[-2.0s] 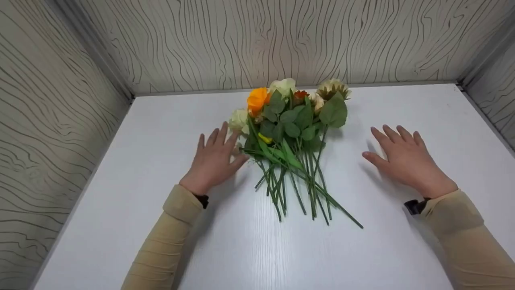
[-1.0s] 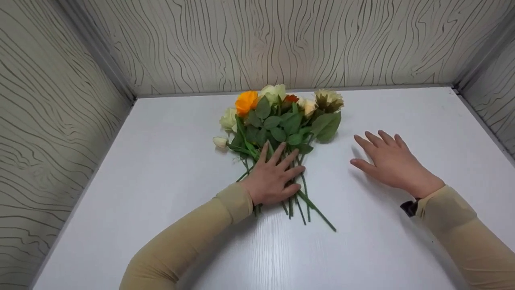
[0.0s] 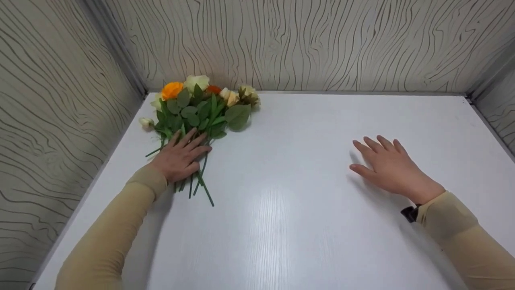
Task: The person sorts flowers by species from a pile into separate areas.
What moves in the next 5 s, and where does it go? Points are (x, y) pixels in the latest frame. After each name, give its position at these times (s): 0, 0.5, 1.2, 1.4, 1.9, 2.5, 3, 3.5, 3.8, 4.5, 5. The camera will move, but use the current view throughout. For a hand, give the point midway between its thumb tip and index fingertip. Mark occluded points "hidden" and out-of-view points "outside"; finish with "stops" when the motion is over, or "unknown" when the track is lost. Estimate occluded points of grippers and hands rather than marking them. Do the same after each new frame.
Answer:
cream sunflower: (233, 122) (231, 118) (231, 118) (233, 119) (256, 118) (331, 124) (341, 126) (347, 122) (397, 116) (447, 127) (449, 128)
white rose: (196, 85) (207, 77) stops
left hand: (212, 161) (212, 150) (215, 146) (214, 149) (251, 153) (323, 168) (330, 186) (335, 182) (338, 173) (334, 176) unknown

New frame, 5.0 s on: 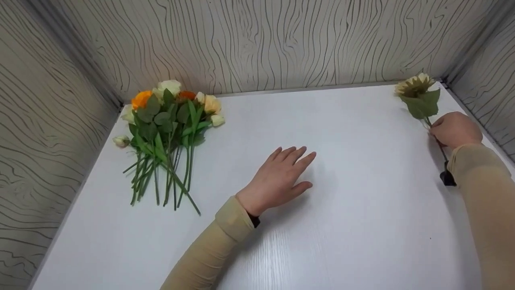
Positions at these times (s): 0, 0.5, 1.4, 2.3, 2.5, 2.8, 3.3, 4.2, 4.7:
white rose: (169, 89) (169, 89) (169, 89) (169, 89) (169, 89) (171, 116) (171, 131) (301, 129) (305, 126)
right hand: (439, 138) (443, 140) (419, 117) (262, 195) (262, 196) (267, 193) (280, 178) (301, 142) (308, 138)

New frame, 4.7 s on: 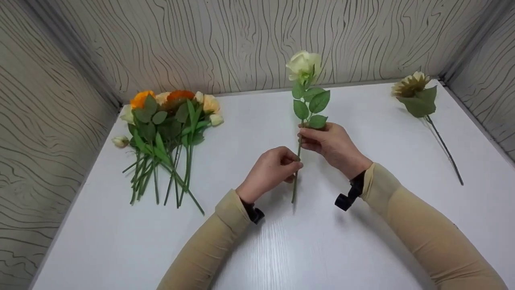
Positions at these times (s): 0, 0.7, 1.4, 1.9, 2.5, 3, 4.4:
white rose: (303, 123) (356, 126) (349, 132) stops
orange rose: (146, 120) (146, 120) (146, 120) (146, 120) (146, 120) (146, 120) (140, 132)
left hand: (307, 171) (321, 178) (317, 177) (316, 178) (314, 177) (253, 158) (159, 171)
right hand: (306, 136) (364, 135) (361, 140) (365, 139) (368, 136) (358, 122) (259, 182)

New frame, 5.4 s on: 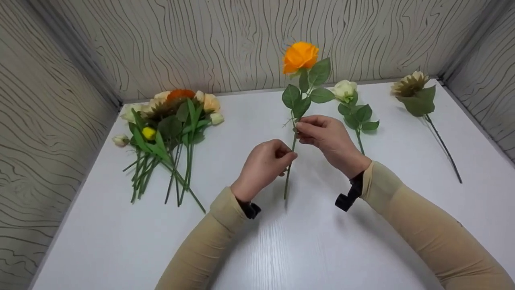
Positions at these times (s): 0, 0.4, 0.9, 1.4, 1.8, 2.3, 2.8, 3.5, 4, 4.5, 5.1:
orange rose: (297, 118) (312, 115) (340, 122) (341, 129) stops
pale pink tulip: (193, 130) (193, 130) (193, 130) (193, 130) (193, 130) (193, 130) (193, 130) (193, 130) (194, 131) (243, 127) (291, 133)
left hand: (299, 164) (313, 168) unknown
right hand: (303, 132) (317, 126) (346, 130) (349, 140) (351, 146) (354, 133) (318, 142) (245, 187) (256, 178) (277, 147) (296, 138)

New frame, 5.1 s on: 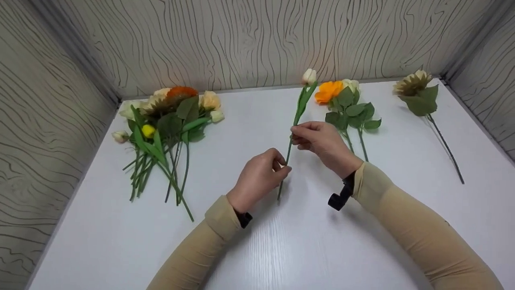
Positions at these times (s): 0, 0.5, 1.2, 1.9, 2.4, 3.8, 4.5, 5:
pale pink tulip: (293, 132) (287, 137) (276, 139) stops
white tulip: (142, 148) (142, 148) (142, 148) (142, 148) (142, 148) (141, 154) (248, 130) (285, 137)
left hand: (292, 175) (292, 172) (259, 147) (261, 152) (231, 154) (153, 167) (253, 156) (287, 166)
right hand: (298, 137) (292, 138) (282, 142) (282, 142) (280, 141) (253, 178) (278, 141) (291, 142)

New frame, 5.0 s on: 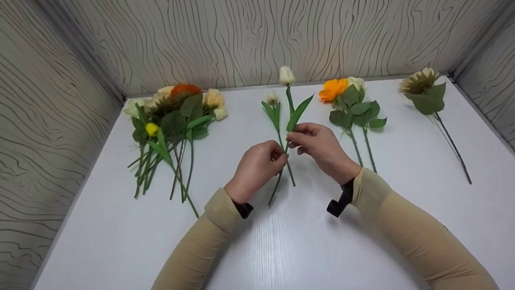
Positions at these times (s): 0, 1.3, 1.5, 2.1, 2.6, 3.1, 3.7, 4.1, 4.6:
yellow tulip: (168, 160) (168, 160) (168, 160) (168, 160) (168, 160) (168, 160) (166, 163) (169, 157) (244, 137)
left hand: (291, 165) (269, 145) (271, 146) (271, 149) (254, 154) (185, 167) (176, 174) (183, 162) (253, 138)
right hand: (294, 141) (297, 132) (297, 133) (298, 135) (303, 133) (276, 147) (252, 186) (267, 179) (272, 182)

